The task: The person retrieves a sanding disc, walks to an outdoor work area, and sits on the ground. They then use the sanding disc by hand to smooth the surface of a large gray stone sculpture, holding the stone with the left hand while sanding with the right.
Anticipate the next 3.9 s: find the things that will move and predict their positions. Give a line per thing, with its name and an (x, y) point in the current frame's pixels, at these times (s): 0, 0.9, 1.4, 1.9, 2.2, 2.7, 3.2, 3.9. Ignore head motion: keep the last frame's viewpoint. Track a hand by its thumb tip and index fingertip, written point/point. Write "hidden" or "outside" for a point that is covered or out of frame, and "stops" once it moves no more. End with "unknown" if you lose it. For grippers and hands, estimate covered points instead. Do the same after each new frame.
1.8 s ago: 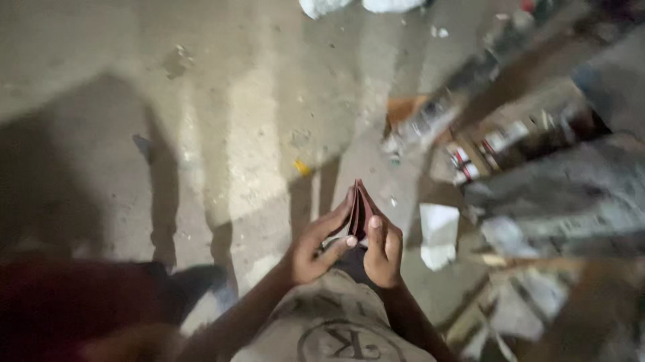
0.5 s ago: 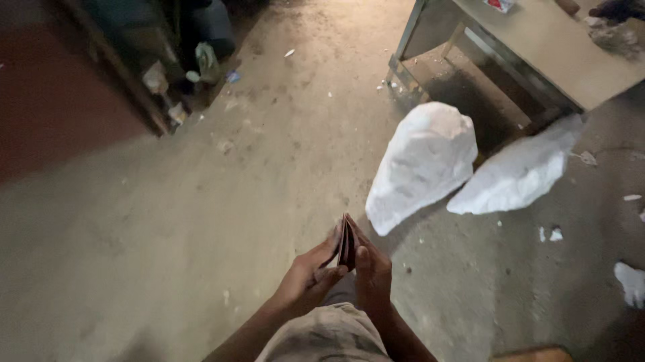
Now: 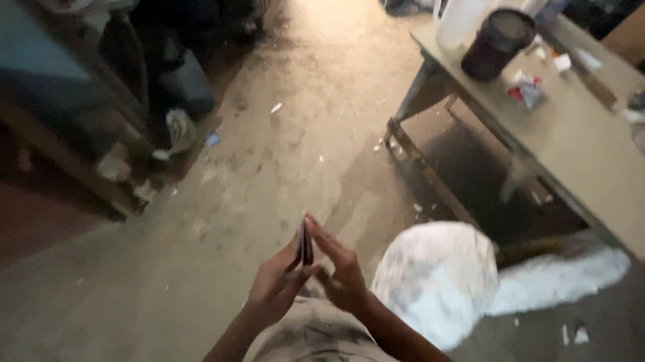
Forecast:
maroon sanding disc with white back: (307, 244) outside outside outside outside outside outside outside
maroon sanding disc with white back: (302, 244) outside outside outside outside outside outside outside
left hand: (308, 262)/(301, 225) outside outside outside outside outside outside outside
right hand: (311, 267)/(311, 221) outside outside outside outside outside outside outside

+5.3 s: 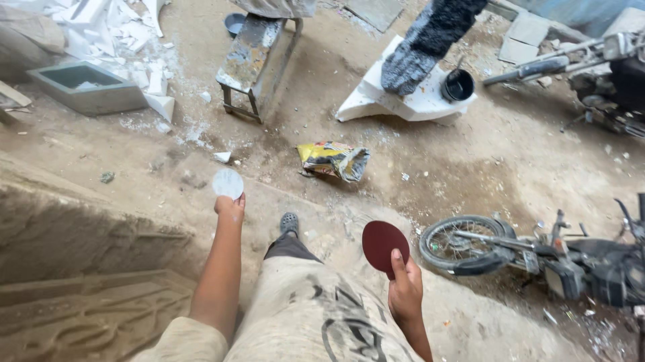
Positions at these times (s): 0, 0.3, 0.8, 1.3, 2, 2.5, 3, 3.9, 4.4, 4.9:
maroon sanding disc with white back: (385, 247) (337, 146) (329, 79) (316, 42) outside outside outside outside outside outside
maroon sanding disc with white back: (228, 184) (210, 168) (205, 166) (224, 96) (230, 82) (236, 57) (212, 34) (207, 26) (212, 24) (217, 40)
left hand: (218, 187)/(223, 174) (204, 166)/(207, 165) (203, 164)/(202, 163) (222, 88)/(218, 87) (227, 73)/(221, 77) (232, 46)/(227, 49) (211, 23)/(203, 28) (201, 13)/(199, 14) (209, 10)/(210, 9) (212, 26)/(213, 26)
right hand: (398, 250)/(386, 238) (346, 146)/(338, 143) (334, 78)/(330, 80) (318, 39)/(316, 42) outside outside outside outside outside outside

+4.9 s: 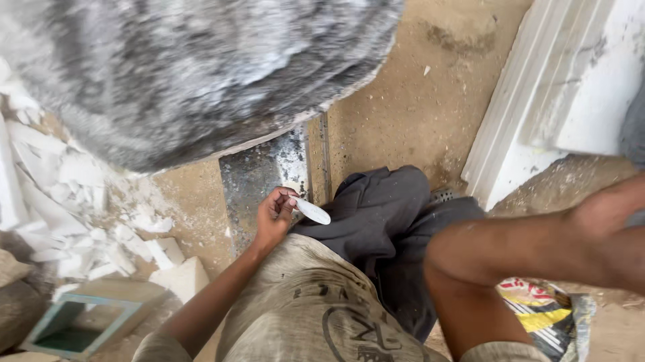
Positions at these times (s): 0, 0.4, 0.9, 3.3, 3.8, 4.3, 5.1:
maroon sanding disc with white back: (553, 87) (505, 123) (400, 181) (231, 11) outside outside outside
maroon sanding disc with white back: (311, 210) (257, 178) (234, 168) (150, 148) stops
left hand: (294, 201)/(295, 197) (234, 193)/(233, 188) (215, 194)/(220, 184) outside outside unknown
right hand: outside (533, 211)/(557, 182) (386, 246)/(425, 221) (247, 37)/outside outside outside outside

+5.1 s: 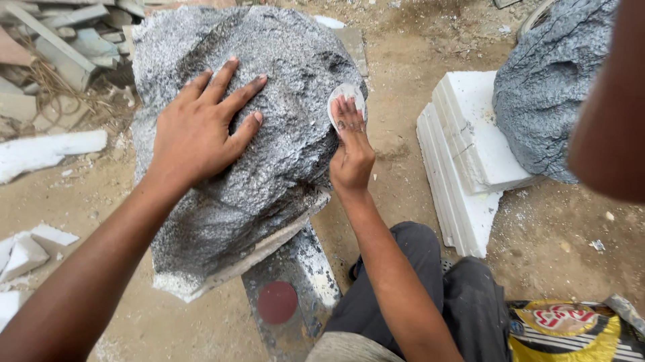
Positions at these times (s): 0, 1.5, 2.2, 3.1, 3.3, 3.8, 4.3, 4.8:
maroon sanding disc with white back: (347, 109) (370, 126) (344, 98) (334, 136) (302, 135) (300, 128) (304, 125) (421, 117)
left hand: (260, 115)/(262, 76) (255, 107)/(256, 69) (266, 100)/(267, 63) (269, 94)/(270, 56) (268, 94)/(269, 57) (265, 93)/(266, 55) (268, 99)/(272, 62) (268, 81)/(271, 41)
right hand: (358, 133)/(350, 106) (364, 143)/(355, 118) (354, 130)/(338, 99) (337, 169)/(309, 140) (317, 166)/(287, 147) (307, 156)/(286, 134) (318, 160)/(290, 133) (414, 130)/(420, 105)

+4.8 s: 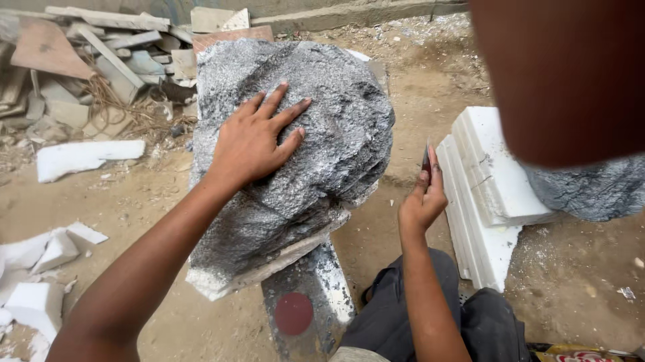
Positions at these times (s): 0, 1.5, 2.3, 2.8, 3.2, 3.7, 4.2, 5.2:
maroon sanding disc with white back: (426, 161) (386, 178) (391, 176) (387, 175) (380, 169) (387, 153) (389, 144) (425, 144)
right hand: (420, 171)/(426, 151) (382, 188)/(370, 170) (397, 197)/(386, 174) (381, 186)/(366, 173) (384, 187)/(372, 164) (395, 171)/(384, 145) (403, 165)/(393, 137) (423, 162)/(427, 144)

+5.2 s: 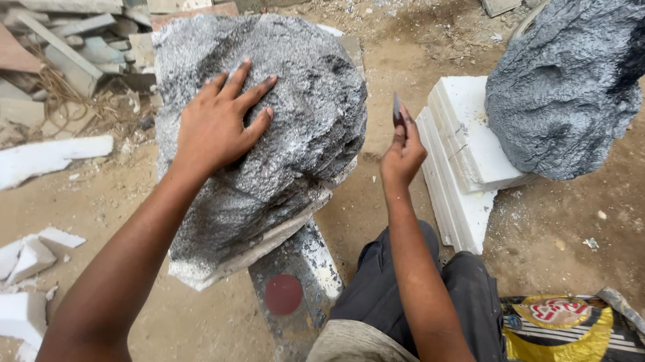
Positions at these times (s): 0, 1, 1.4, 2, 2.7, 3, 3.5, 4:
maroon sanding disc with white back: (397, 113) (369, 107) (369, 145) (339, 159) (340, 162) (337, 154) (342, 164) (343, 160)
right hand: (397, 131)/(399, 113) (375, 134)/(354, 115) (369, 162)/(365, 138) (349, 181)/(342, 159) (349, 182)/(339, 163) (346, 183)/(340, 159) (343, 168)/(343, 159) (342, 158)/(345, 155)

